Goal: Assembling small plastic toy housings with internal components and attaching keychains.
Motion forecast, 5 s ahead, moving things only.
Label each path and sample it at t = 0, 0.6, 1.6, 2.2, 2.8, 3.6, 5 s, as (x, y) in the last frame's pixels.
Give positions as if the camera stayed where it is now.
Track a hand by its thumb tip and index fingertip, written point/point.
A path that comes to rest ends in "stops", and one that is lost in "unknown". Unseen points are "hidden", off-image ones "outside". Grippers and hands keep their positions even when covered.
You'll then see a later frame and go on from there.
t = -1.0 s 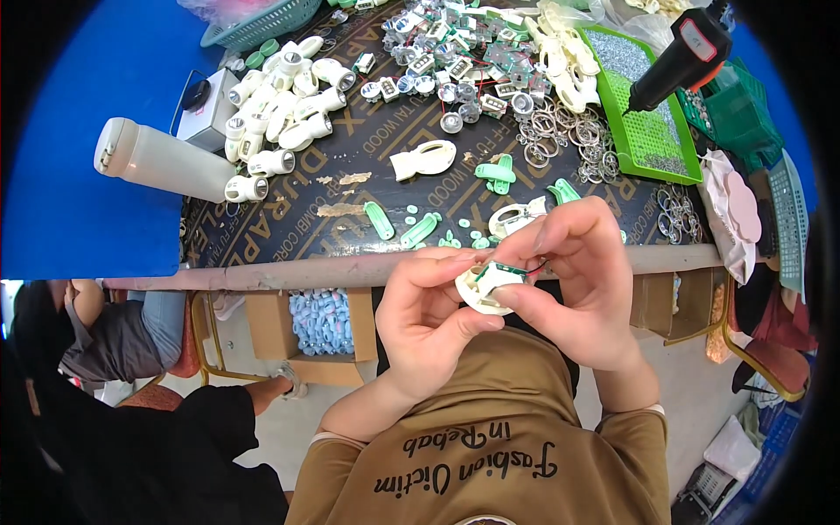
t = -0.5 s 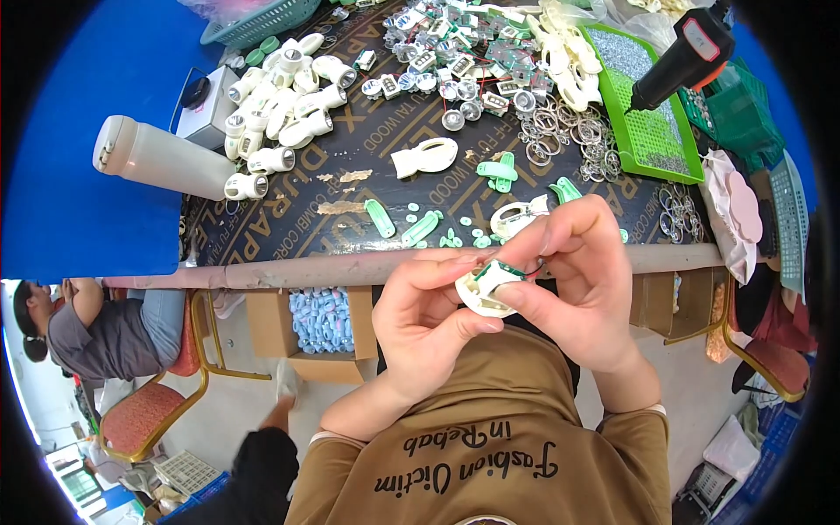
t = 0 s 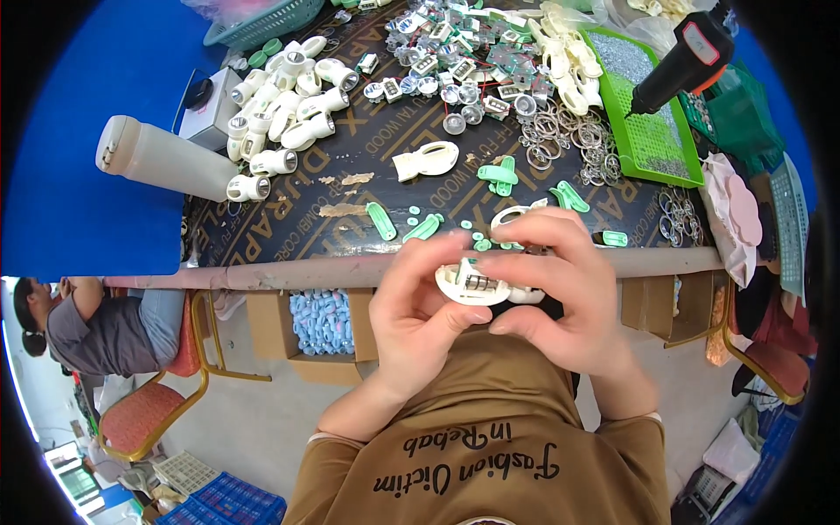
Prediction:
cream plastic housing half: (470, 286) (479, 308) (491, 305) (485, 292) (481, 282) (483, 292) (485, 372)
wired LED battery module with reflector: (480, 281) (482, 303) (482, 299) (483, 298) (482, 290) (480, 307) (490, 368)
left hand: (492, 312)/(463, 245) (499, 337)/(471, 282) (503, 333)/(520, 307) (497, 303)/(494, 289) (495, 295)/(489, 273) (493, 316)/(482, 278) (480, 369)/(502, 294)
right hand: (499, 305)/(497, 262) (491, 314)/(500, 282) (502, 254)/(488, 240) (530, 261)/(540, 255) (531, 278)/(527, 268) (523, 288)/(523, 282) (501, 359)/(520, 323)

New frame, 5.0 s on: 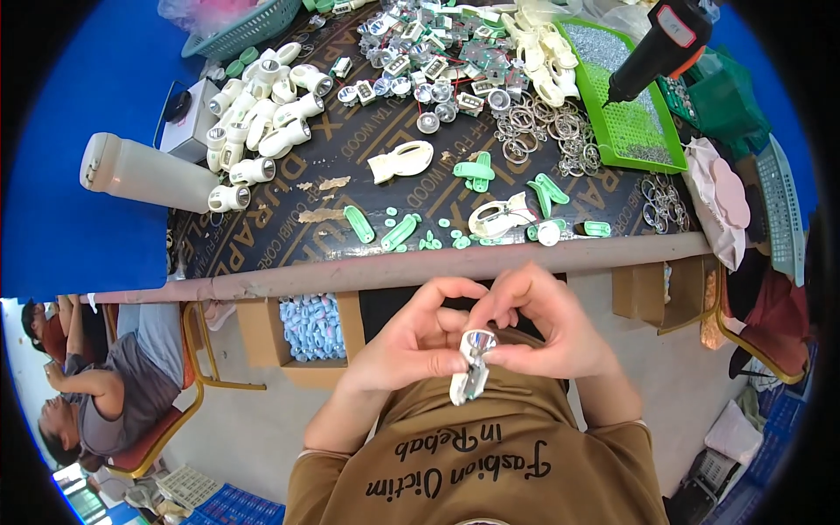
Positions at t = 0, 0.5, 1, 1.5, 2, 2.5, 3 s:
cream plastic housing half: (470, 369) (408, 300) (368, 263) (371, 249) (397, 243) (446, 241) (453, 244)
wired LED battery module with reflector: (475, 365) (403, 298) (360, 260) (366, 248) (392, 239) (449, 249) (455, 253)
left hand: (465, 366)/(484, 290) (383, 319)/(375, 276) (332, 287)/(322, 244) (346, 284)/(328, 248) (378, 280)/(352, 245) (442, 291)/(419, 267) (451, 300)/(427, 273)
right hand: (486, 355)/(503, 318) (606, 219)/(606, 212) (554, 199)/(548, 190) (485, 238)/(470, 226) (482, 224)/(474, 219) (481, 275)/(482, 250) (498, 289)/(482, 254)

